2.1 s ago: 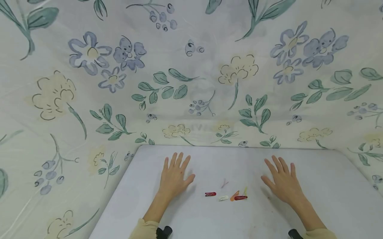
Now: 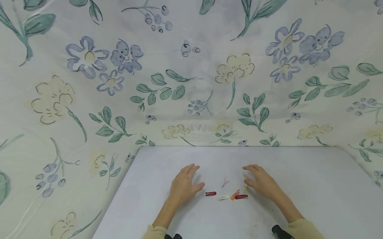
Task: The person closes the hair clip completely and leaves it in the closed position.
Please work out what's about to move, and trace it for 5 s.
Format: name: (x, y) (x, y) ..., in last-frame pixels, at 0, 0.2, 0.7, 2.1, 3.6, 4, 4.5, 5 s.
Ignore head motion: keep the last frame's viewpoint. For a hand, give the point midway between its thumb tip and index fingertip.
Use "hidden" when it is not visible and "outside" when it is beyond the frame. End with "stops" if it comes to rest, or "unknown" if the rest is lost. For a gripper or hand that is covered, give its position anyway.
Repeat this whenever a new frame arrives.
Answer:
left hand: (191, 173) (194, 175) (199, 176) (212, 181) stops
right hand: (233, 173) (232, 176) (226, 178) (218, 178) (217, 181) stops

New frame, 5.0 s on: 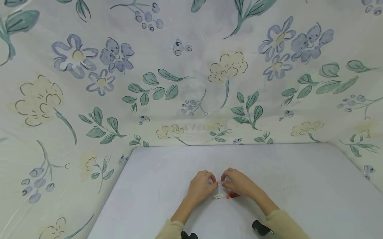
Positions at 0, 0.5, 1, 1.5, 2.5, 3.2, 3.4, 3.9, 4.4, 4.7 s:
pink hair clip: (220, 183) (222, 181) (225, 179) (226, 176) (227, 174) (227, 175) (227, 177) (227, 179) (225, 177) (224, 175)
left hand: (205, 182) (207, 179) (211, 177) (213, 175) (213, 174) (213, 175) (214, 177) (213, 178) (212, 176) (212, 174)
right hand: (212, 182) (215, 181) (219, 179) (220, 176) (221, 175) (221, 175) (221, 176) (220, 177) (219, 177) (218, 175)

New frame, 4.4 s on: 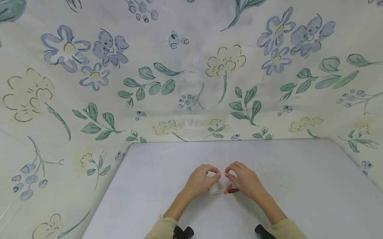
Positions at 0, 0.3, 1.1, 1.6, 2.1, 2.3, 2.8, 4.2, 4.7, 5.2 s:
pink hair clip: (223, 174) (222, 171) (217, 162) (214, 162) stops
left hand: (210, 173) (209, 171) (204, 162) (201, 161) (200, 162) (200, 161) (200, 161) (198, 163) (196, 163) (194, 166)
right hand: (216, 173) (215, 171) (210, 164) (208, 161) (208, 162) (209, 162) (209, 162) (209, 165) (210, 163) (204, 169)

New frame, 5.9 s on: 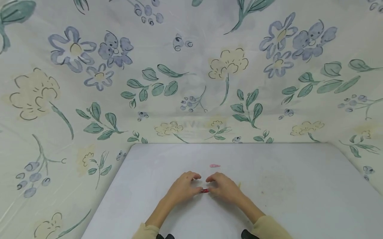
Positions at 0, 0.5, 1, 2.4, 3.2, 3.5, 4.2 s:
dark red hair clip: (204, 191) (204, 191) (203, 191) (202, 191) (204, 189) (206, 185) (215, 174)
left hand: (192, 182) (190, 188) (190, 191) (189, 190) (192, 188) (193, 184) (202, 174)
right hand: (199, 185) (196, 189) (196, 191) (196, 192) (198, 189) (200, 186) (208, 174)

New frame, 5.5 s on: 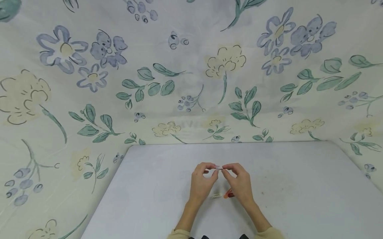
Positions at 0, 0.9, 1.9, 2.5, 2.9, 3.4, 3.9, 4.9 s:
dark red hair clip: (218, 168) (219, 169) (220, 170) (220, 170) (219, 171) (218, 172) (220, 172) (226, 162)
left hand: (207, 168) (207, 169) (207, 169) (207, 168) (207, 171) (208, 172) (210, 172) (213, 162)

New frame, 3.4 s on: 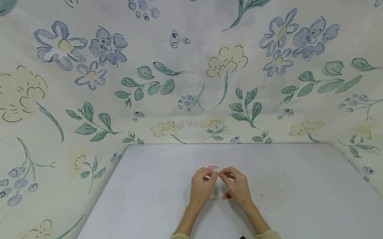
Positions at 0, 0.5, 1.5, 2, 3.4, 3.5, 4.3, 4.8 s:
dark red hair clip: (218, 173) (219, 173) (225, 163) (229, 157) (230, 165) stops
left hand: (207, 173) (209, 173) (213, 163) (216, 157) (214, 165) (214, 165) unknown
right hand: (210, 173) (210, 172) (217, 163) (221, 158) (222, 165) stops

